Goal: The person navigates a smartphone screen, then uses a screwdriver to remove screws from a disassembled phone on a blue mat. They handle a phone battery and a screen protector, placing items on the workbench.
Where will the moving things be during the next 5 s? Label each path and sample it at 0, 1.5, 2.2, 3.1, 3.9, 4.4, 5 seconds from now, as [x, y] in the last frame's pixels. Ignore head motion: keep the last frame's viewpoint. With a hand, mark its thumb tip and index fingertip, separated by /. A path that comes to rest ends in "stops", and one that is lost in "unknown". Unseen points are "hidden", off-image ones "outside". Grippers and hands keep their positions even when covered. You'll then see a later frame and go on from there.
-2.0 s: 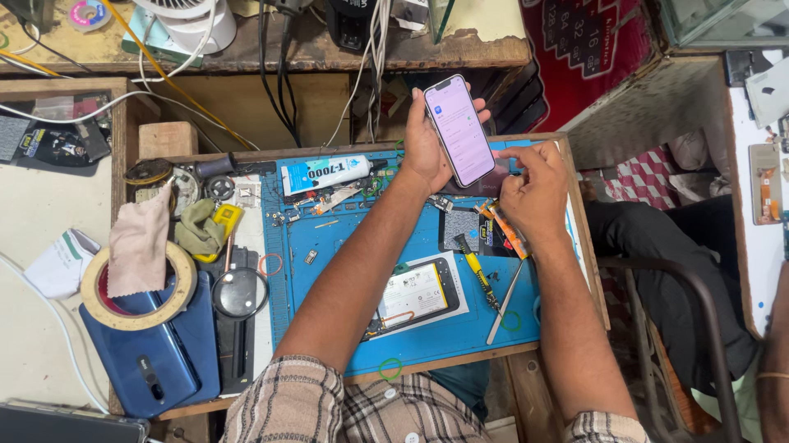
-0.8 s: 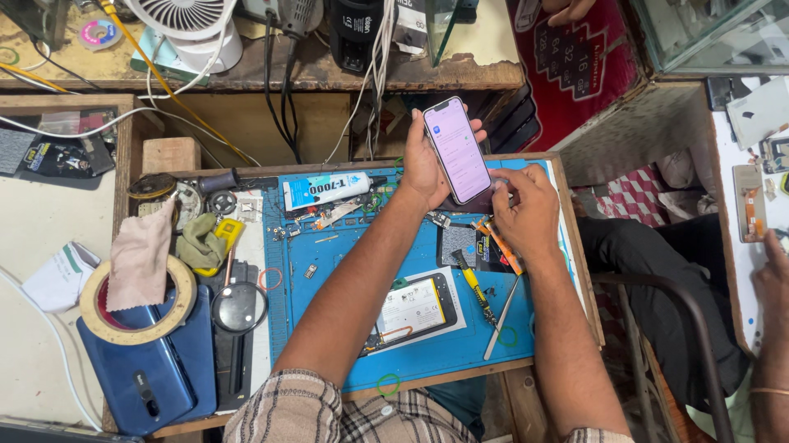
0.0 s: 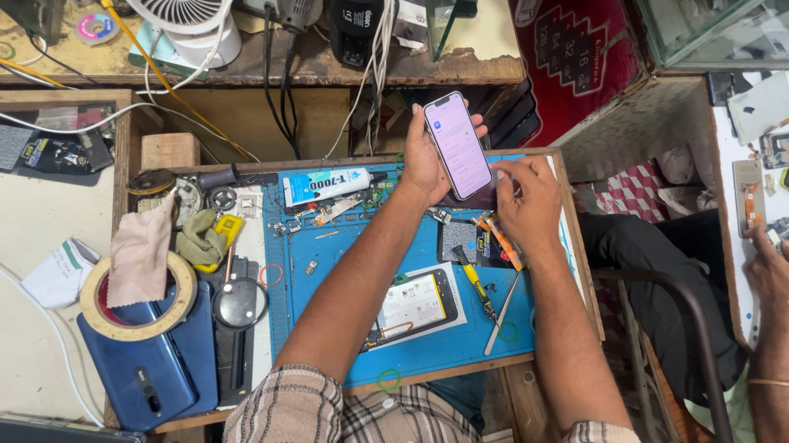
right hand: [502, 173]/[494, 163] [482, 227]/[488, 188] [424, 178]/[431, 110] [434, 180]/[434, 111] [437, 176]/[446, 111] [482, 185]/[502, 138] [512, 173]/[502, 149]

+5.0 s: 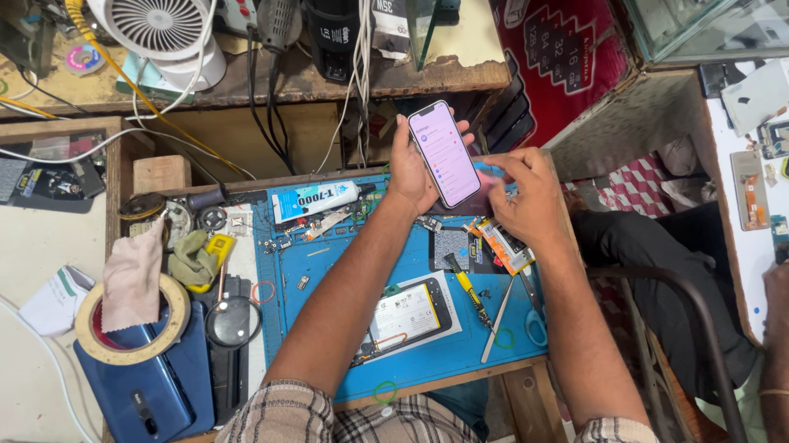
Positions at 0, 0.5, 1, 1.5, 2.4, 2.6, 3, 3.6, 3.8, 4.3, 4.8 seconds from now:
right hand: [497, 182]/[486, 160] [488, 209]/[473, 195] [497, 185]/[487, 153] [460, 230]/[475, 150] [476, 194]/[473, 185] [442, 225]/[447, 170] [451, 250]/[458, 177] [474, 219]/[488, 168] [455, 238]/[467, 174] [450, 232]/[467, 174] [450, 239]/[471, 176]

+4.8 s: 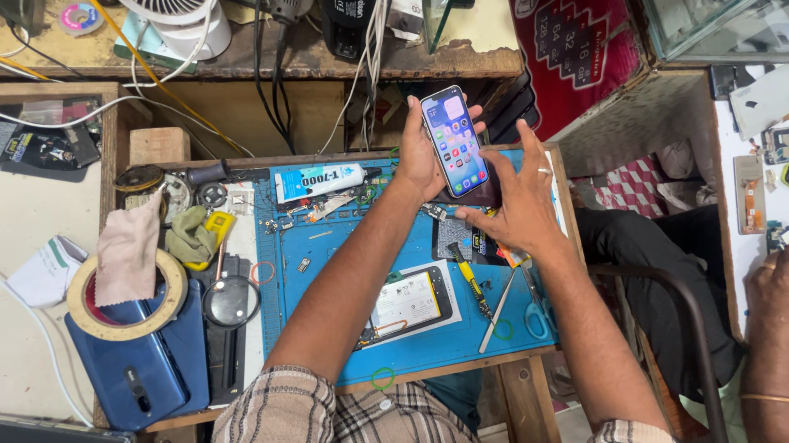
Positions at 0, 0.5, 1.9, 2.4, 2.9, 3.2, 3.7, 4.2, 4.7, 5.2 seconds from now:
right hand: [457, 217]/[482, 153] [480, 200]/[485, 166] [489, 195]/[478, 185] [500, 190]/[482, 174] [485, 180]/[473, 167] [477, 173]/[461, 154] [497, 176]/[495, 160] [470, 174]/[468, 149] [495, 180]/[473, 148] [474, 215]/[485, 196]

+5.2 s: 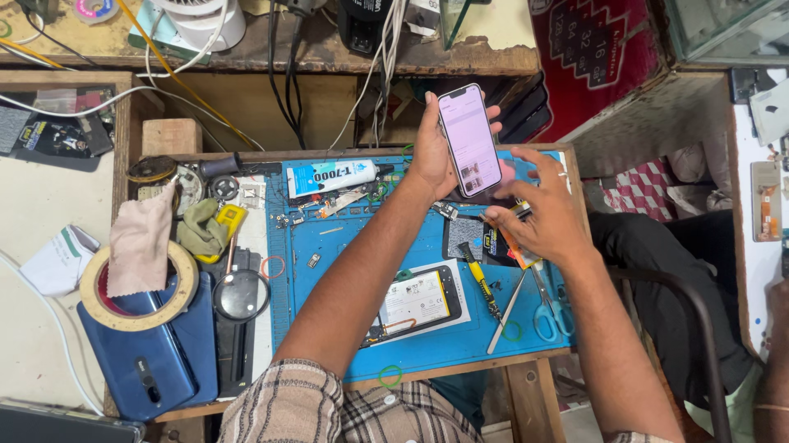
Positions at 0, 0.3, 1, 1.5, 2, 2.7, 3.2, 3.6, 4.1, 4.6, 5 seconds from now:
right hand: [486, 215]/[498, 196] [476, 200]/[488, 162] [506, 208]/[516, 186] [506, 204]/[508, 176] [471, 194]/[479, 161] [484, 185]/[488, 164] [504, 169]/[511, 155] [446, 188]/[472, 129] [456, 201]/[463, 135] [496, 167]/[517, 120] [447, 198]/[464, 133]

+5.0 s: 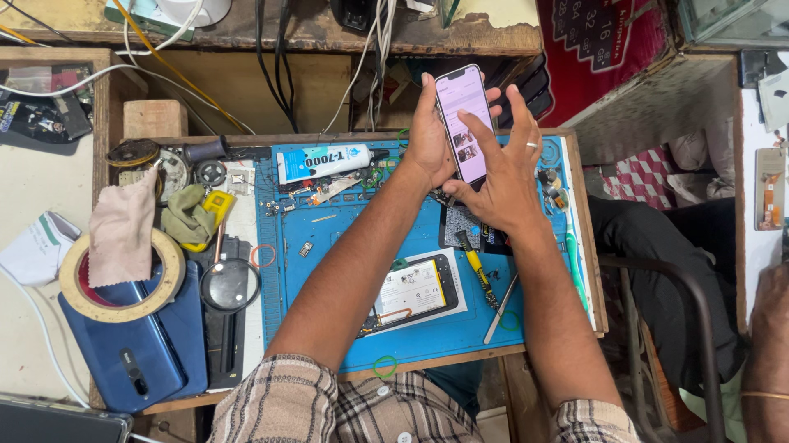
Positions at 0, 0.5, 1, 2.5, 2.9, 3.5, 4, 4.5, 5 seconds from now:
right hand: [442, 185]/[460, 115] [441, 186]/[464, 111] [467, 164]/[495, 104] [451, 174]/[481, 97] [520, 153]/[515, 120] [505, 149]/[503, 145] [478, 171]/[495, 152] [497, 151]/[499, 147] [475, 183]/[494, 142]

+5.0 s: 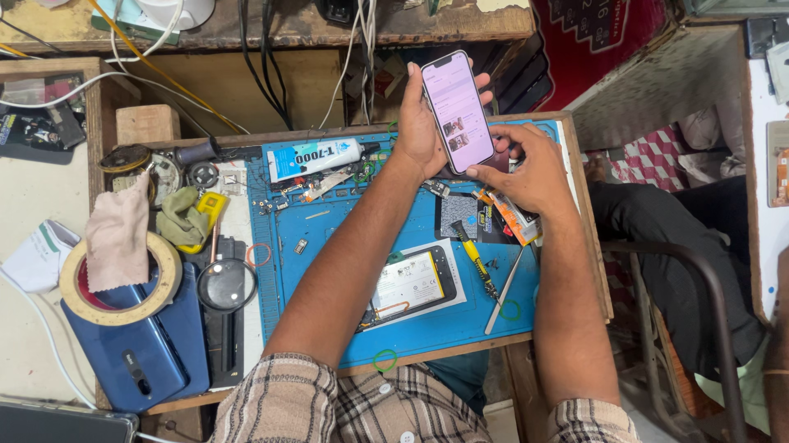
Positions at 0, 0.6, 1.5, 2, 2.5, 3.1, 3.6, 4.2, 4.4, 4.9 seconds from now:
right hand: [469, 176]/[486, 133] [480, 168]/[486, 133] [486, 140]/[493, 124] [502, 146]/[491, 126] [509, 146]/[483, 124] [482, 170]/[496, 100] [481, 155]/[515, 88] [480, 149]/[464, 137] [478, 143]/[466, 120] [481, 153]/[462, 139]

